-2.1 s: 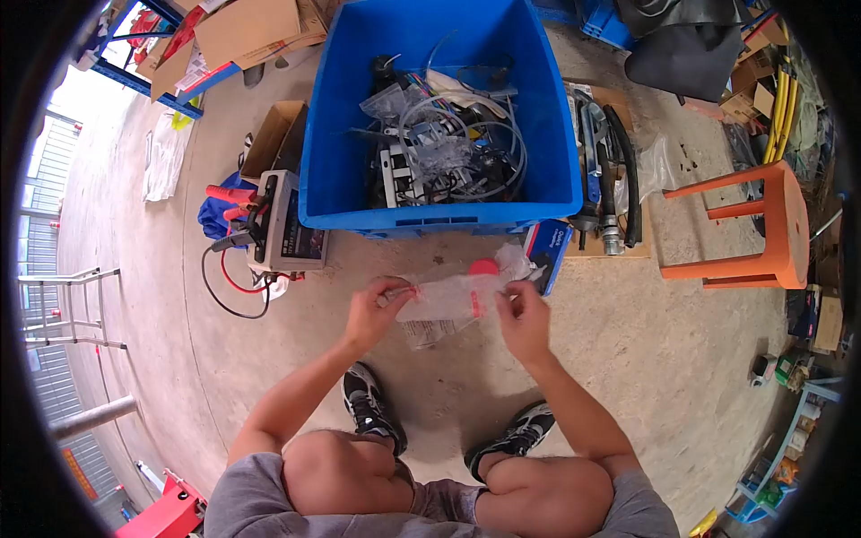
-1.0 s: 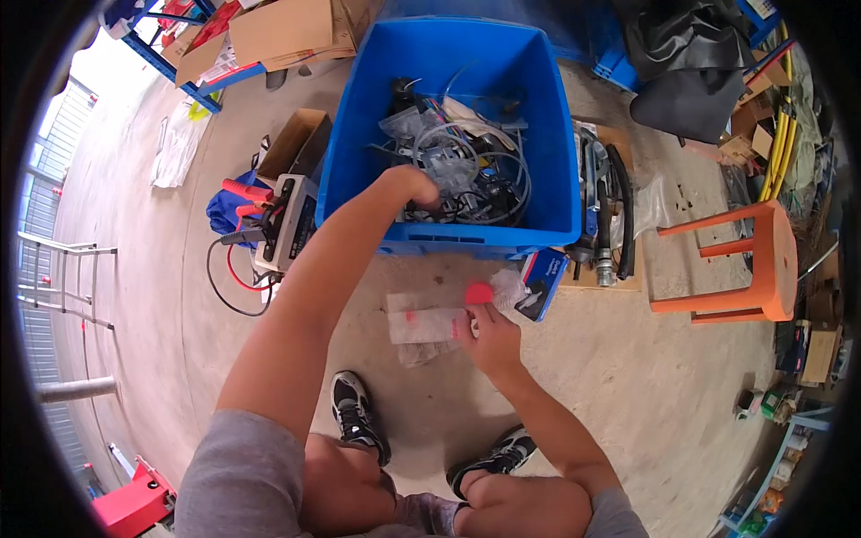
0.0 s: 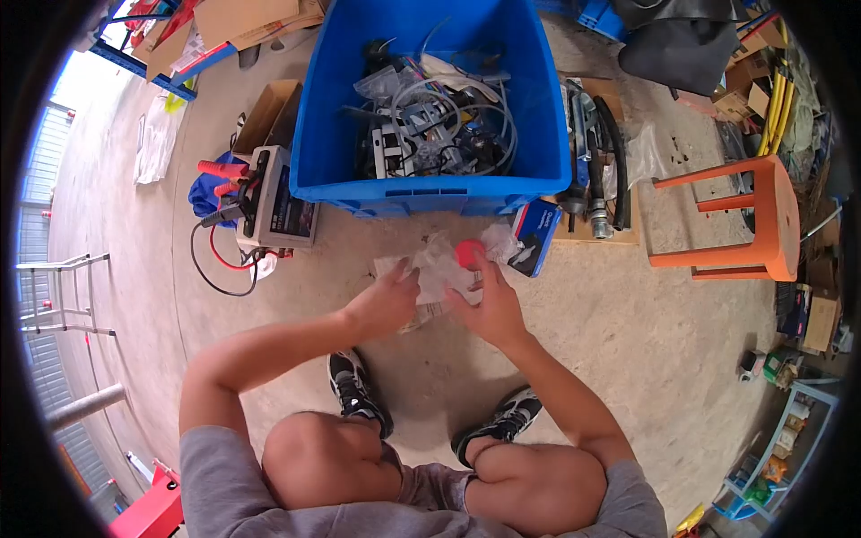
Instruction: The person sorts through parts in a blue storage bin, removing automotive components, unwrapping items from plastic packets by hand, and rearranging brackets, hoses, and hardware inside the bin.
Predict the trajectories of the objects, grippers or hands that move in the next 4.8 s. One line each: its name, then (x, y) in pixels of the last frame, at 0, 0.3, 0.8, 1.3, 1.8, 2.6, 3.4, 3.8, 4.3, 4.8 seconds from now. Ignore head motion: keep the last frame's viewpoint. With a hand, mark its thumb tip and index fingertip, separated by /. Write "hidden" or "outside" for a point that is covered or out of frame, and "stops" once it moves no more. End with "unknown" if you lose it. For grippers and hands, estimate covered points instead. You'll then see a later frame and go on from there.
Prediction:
whitish plastic packet with red print: (430, 288) (427, 284) (417, 252) stops
small clear plastic wrapper: hidden hidden hidden (440, 149) (441, 226) (420, 245) hidden hidden hidden hidden
left hand: (398, 309)/(403, 294) (397, 282)/(402, 271) (421, 149)/(424, 151) (417, 146)/(426, 149) (405, 244)/(409, 229) (417, 280)/(445, 265) (376, 167)/(365, 171) (373, 164)/(359, 175) (373, 165)/(357, 172) (374, 155)/(355, 162)
right hand: (455, 295)/(473, 254) (461, 299)/(465, 277) (445, 293)/(444, 285) (477, 160)/(474, 148) (475, 229)/(470, 219) (541, 260)/(554, 250) (550, 154)/(548, 146) (468, 141)/(474, 139) (463, 150)/(475, 143) (466, 107)/(467, 104)

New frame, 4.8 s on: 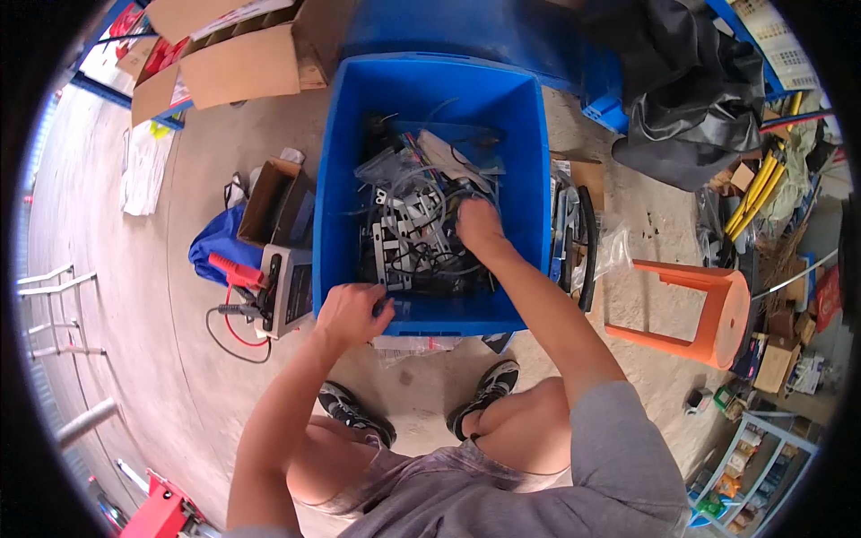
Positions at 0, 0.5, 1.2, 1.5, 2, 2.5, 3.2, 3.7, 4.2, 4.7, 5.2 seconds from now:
silver foil packet: (470, 196) (430, 243) (429, 243) (432, 243) (439, 248) (428, 356) (413, 336) stops
small zip bag of green parts: hidden hidden hidden hidden hidden (493, 180) (493, 180) (493, 180) (493, 180) (480, 175) (467, 170)
left hand: (390, 303)/(373, 307) (409, 247)/(410, 240) (421, 271)/(425, 272) (423, 271)/(427, 274) (424, 274)/(431, 280) (398, 362)/(405, 361) (394, 330)/(386, 330) (414, 340)/(397, 325) (411, 338)/(390, 320) stops
right hand: (463, 217)/(463, 211) (451, 254)/(454, 226) (466, 245)/(468, 251) (469, 245)/(468, 252) (477, 243)/(474, 248) (460, 366)/(470, 365) (435, 358)/(437, 351) (448, 321)/(449, 315) (464, 311)/(476, 318) (480, 177)/(486, 166) (474, 171)/(477, 165)

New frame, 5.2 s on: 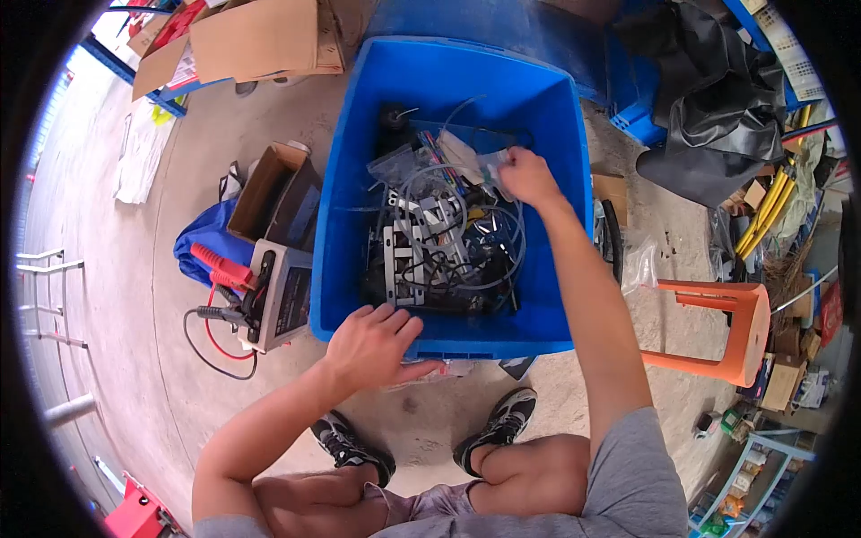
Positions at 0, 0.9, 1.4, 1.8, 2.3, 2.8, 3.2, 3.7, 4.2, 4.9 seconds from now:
small zip bag of green parts: (496, 171) (457, 241) (468, 248) (471, 250) (465, 255) (618, 217) (575, 260) (573, 250) hidden hidden
left hand: (432, 359)/(408, 331) (444, 270)/(437, 259) (454, 276)/(445, 268) (454, 277)/(446, 268) (453, 279)/(452, 265) (458, 283)/(456, 267) (457, 274)/(459, 272) (453, 271)/(456, 269) (386, 274)/(378, 263) (395, 245)/(385, 241)
right hand: (505, 171)/(506, 166) (483, 239)/(474, 234) (486, 253)/(480, 247) (484, 256)/(476, 250) (467, 271)/(461, 262) (609, 238)/(605, 232) (576, 260)/(572, 261) (564, 264)/(560, 270) (581, 238)/(590, 224) (449, 239)/(449, 236)

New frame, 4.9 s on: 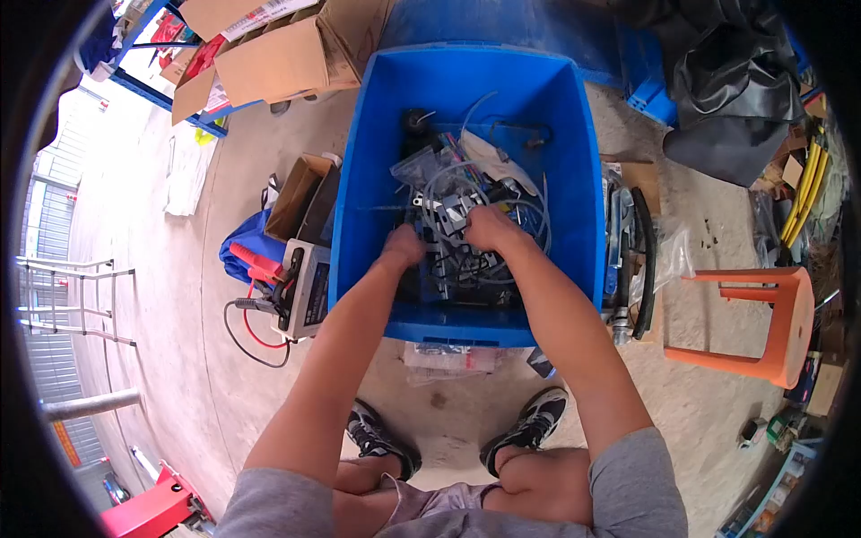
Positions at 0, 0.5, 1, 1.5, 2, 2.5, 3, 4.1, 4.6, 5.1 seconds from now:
slotted metal bracket: (433, 266) (400, 206) (672, 268) (633, 275) (653, 270) (653, 270) (653, 270) (653, 270) hidden hidden
slotted metal bracket: (453, 218) (482, 232) (482, 232) (482, 232) (481, 232) (482, 237) (426, 211) (637, 266) stops
left hand: (421, 242)/(413, 240) (382, 199)/(373, 191) (630, 281)/(636, 264) (433, 246)/(429, 241) (459, 223)/(452, 222) (464, 221)/(464, 220) (419, 197)/(419, 188) (483, 270)/(490, 233) (449, 264)/(437, 247) (433, 227)/(432, 212)
right hand: (469, 234)/(471, 231) (419, 205)/(411, 208) (665, 281)/(663, 269) (640, 283)/(640, 280) (648, 265)/(649, 260) (627, 269)/(627, 265) (568, 294)/(571, 283) (653, 278)/(645, 277) (645, 273)/(656, 263) (512, 211)/(511, 204)

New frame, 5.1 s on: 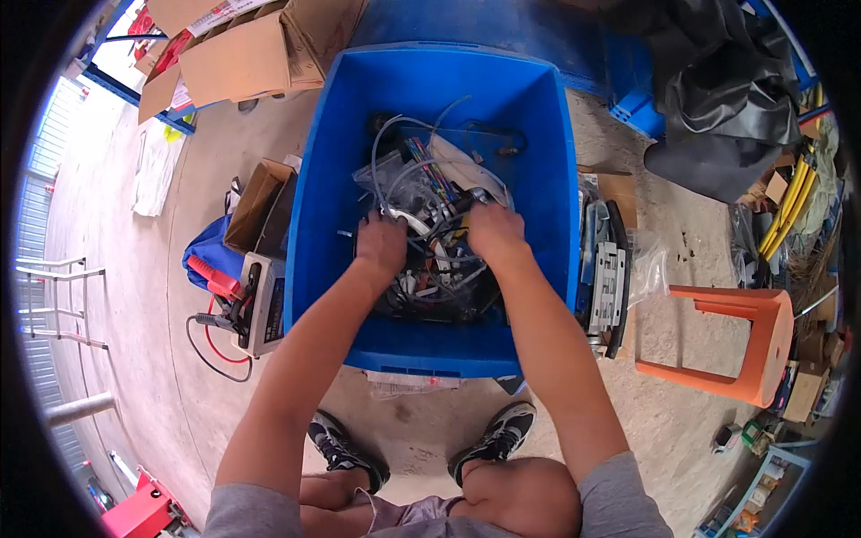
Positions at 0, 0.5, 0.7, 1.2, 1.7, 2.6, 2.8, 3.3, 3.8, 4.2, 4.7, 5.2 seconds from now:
large blue storage bin: (436, 213) (436, 213) (436, 213) (436, 213) (436, 213) (436, 213) (436, 213) (436, 213) (436, 213) (436, 213) (437, 257) (439, 249)
bent metal hook bar: hidden hidden hidden (441, 167) (652, 190) (597, 231) (597, 231) (597, 231) hidden hidden hidden hidden
flat metal strip: hidden hidden hidden hidden hidden (371, 216) (377, 228) (549, 227) (608, 221) (613, 231) hidden hidden
thin bent black pipe with fitting: (492, 139) (492, 139) (492, 139) (492, 139) (492, 139) (492, 139) (492, 139) (492, 139) (492, 139) (492, 139) (492, 139) (505, 164)
left hand: (395, 241)/(395, 224) (357, 239)/(358, 239) (339, 250)/(348, 225) (432, 251)/(420, 213) (475, 289)/(469, 222) (369, 234)/(362, 231) (375, 231)/(372, 230) (503, 280)/(513, 239) (513, 374)/(514, 342) (404, 379)/(402, 350) (398, 426)/(407, 409) (409, 429)/(406, 410)
right hand: (480, 227)/(479, 219) (455, 248)/(456, 246) (450, 235)/(453, 235) (463, 293)/(463, 243) (640, 207)/(644, 204) (450, 262)/(453, 254) (432, 279)/(436, 274) (548, 253)/(529, 244) (604, 223)/(606, 226) (557, 254)/(580, 235) (570, 333)/(589, 302) (508, 156)/(527, 150)

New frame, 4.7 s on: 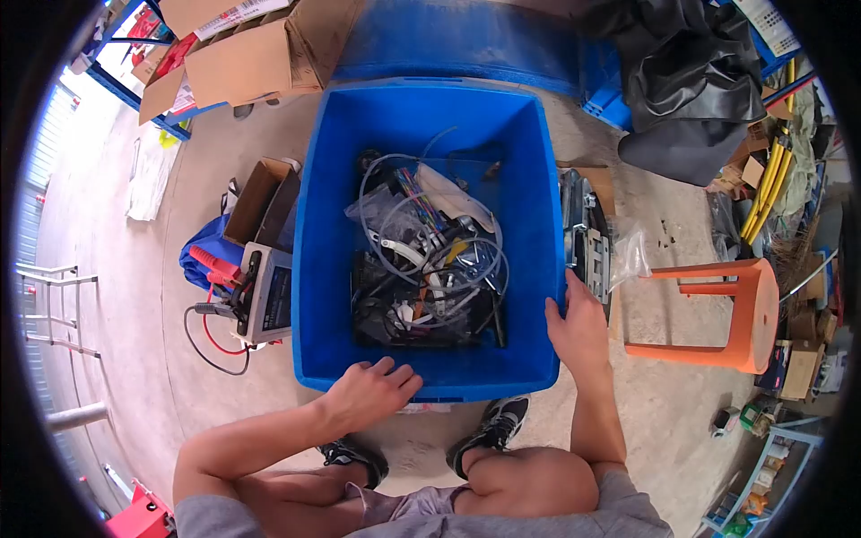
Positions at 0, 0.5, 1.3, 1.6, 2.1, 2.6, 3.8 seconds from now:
thin bent black pipe with fitting: (482, 161) (487, 158) (471, 190) (638, 206) (632, 246) hidden hidden
clear packet of colored wires: (420, 204) (420, 204) (420, 204) (420, 204) (420, 204) (420, 204) (460, 202)
left hand: (396, 401)/(405, 382) (407, 403)/(404, 383) (428, 195)/(429, 180) (590, 206)/(579, 203) (442, 173)/(443, 173) (380, 222)/(363, 215) (419, 177)/(420, 184)
right hand: (555, 298)/(571, 270) (490, 151)/(507, 146) (486, 204)/(492, 208) (657, 222)/(645, 229) (626, 269)/(618, 280) (586, 199)/(582, 201) (500, 203)/(499, 209)

